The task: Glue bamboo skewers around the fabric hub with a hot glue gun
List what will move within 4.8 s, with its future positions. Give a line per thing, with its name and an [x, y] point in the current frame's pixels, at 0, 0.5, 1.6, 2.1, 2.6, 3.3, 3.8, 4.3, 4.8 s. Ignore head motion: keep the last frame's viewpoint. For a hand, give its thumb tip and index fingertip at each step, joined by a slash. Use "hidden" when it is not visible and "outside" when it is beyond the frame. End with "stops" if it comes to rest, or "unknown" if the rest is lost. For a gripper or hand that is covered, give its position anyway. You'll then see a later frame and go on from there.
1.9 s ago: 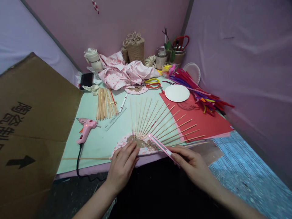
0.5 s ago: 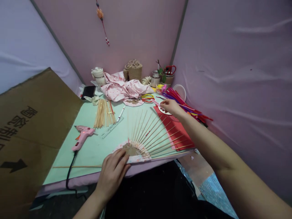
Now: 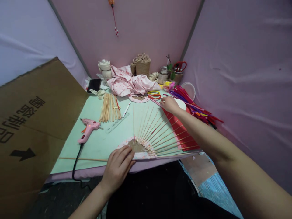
left hand: [132, 159]/[135, 152] [135, 162]/[140, 156] [129, 160]/[136, 151] [132, 161]/[137, 154] [133, 159]/[131, 143] [136, 159]/[132, 138] [138, 157]/[135, 138] [135, 162]/[132, 149] [135, 161]/[131, 150]
right hand: [159, 102]/[159, 99] [164, 130]/[159, 130] [160, 135]/[154, 130] [165, 160]/[160, 149] [165, 156]/[159, 148] [169, 157]/[161, 148] [171, 157]/[163, 148] [157, 144]/[152, 135] [136, 146]/[134, 148]

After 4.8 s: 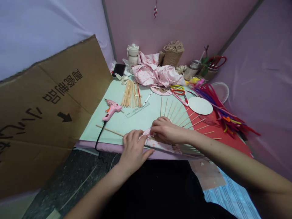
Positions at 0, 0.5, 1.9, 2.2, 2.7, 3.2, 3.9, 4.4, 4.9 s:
scissors with yellow and red handles: [176, 90] [176, 90] [176, 90] [176, 90] [176, 90] [173, 87] [178, 121] [172, 122] [165, 126]
left hand: [151, 148]/[149, 137] [154, 147]/[151, 136] [152, 131]/[150, 133] [150, 129]/[149, 132] [151, 130]/[149, 133] [149, 130]/[150, 135] stops
right hand: [155, 134]/[151, 136] [159, 128]/[151, 131] [174, 127]/[173, 129] [212, 117]/[213, 118] [185, 91]/[184, 87] [177, 90]/[176, 87] [186, 124]/[181, 118] [178, 127]/[175, 122] [170, 129]/[167, 125]

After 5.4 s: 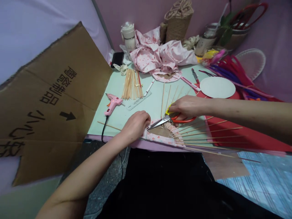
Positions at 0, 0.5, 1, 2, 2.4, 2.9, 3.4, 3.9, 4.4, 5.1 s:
scissors with yellow and red handles: [167, 117] [167, 114] [186, 91] [214, 71] [198, 68] [193, 70] [199, 70] stops
pink hot glue gun: [113, 102] [113, 102] [113, 102] [113, 102] [113, 102] [113, 102] [113, 102] [113, 102] [113, 103] [93, 102]
left hand: [147, 121]/[149, 124] [141, 116]/[143, 118] [203, 161]/[213, 168] [156, 141]/[159, 133] [156, 143]/[157, 129] [156, 142]/[158, 128] [159, 143]/[158, 128] [136, 125]/[135, 116] [113, 105]/[110, 104] [95, 106]/[92, 101]
right hand: [174, 119]/[175, 116] [175, 116]/[174, 112] [191, 100]/[191, 93] [217, 78]/[218, 74] [198, 72]/[200, 68] [187, 63]/[190, 57] [141, 87]/[139, 83] [134, 97]/[130, 95] unknown

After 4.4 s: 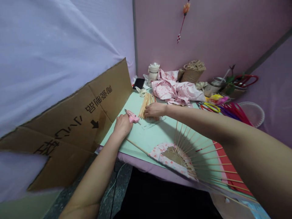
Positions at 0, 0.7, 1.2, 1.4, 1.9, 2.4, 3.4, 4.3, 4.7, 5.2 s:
pink hot glue gun: [130, 119] [121, 116] [141, 135] [142, 138] [151, 138] [153, 138] [156, 140] [160, 139] stops
bamboo skewer: hidden hidden [176, 99] [181, 103] [206, 109] [197, 103] [182, 121] [187, 119] [191, 115] [190, 114]
left hand: [131, 121]/[128, 118] [124, 120]/[120, 115] [147, 145]/[147, 144] [149, 145]/[151, 146] [160, 147]/[154, 152] unknown

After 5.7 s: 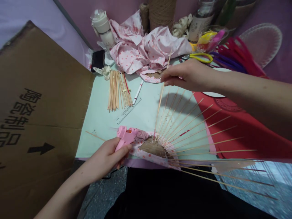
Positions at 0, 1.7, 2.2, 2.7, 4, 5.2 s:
pink hot glue gun: [128, 135] [124, 148] [124, 147] hidden [157, 175] [152, 175]
bamboo skewer: [163, 90] [150, 114] [149, 113] [149, 112] [147, 114] [152, 112]
left hand: [133, 144]/[124, 158] [132, 151]/[140, 153] [133, 151]/[141, 151] unknown
right hand: [165, 83]/[160, 83] [151, 113]/[150, 113] [150, 111]/[149, 112] [150, 110]/[147, 110] [155, 174]/[147, 155] [158, 174]/[147, 160]

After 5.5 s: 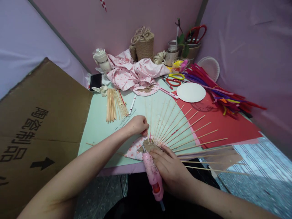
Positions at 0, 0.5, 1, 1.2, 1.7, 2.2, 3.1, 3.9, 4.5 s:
pink hot glue gun: [152, 173] [153, 173] [153, 172] [153, 172] [153, 173] [153, 173] [154, 173] [153, 172] [158, 177]
left hand: [147, 127]/[147, 129] [147, 127]/[147, 129] [148, 127]/[147, 128] [148, 127]/[147, 128] [148, 126]/[147, 128] [149, 127]/[148, 130] [145, 136]/[150, 135] [142, 118]/[142, 118] [115, 108]/[116, 108]
right hand: [156, 170]/[146, 159] [155, 170]/[147, 160] [157, 169]/[147, 160] [156, 170]/[147, 160] [157, 170]/[147, 160] [155, 170]/[148, 161] [157, 169]/[147, 159] [157, 170]/[147, 159] [156, 176]/[146, 160]

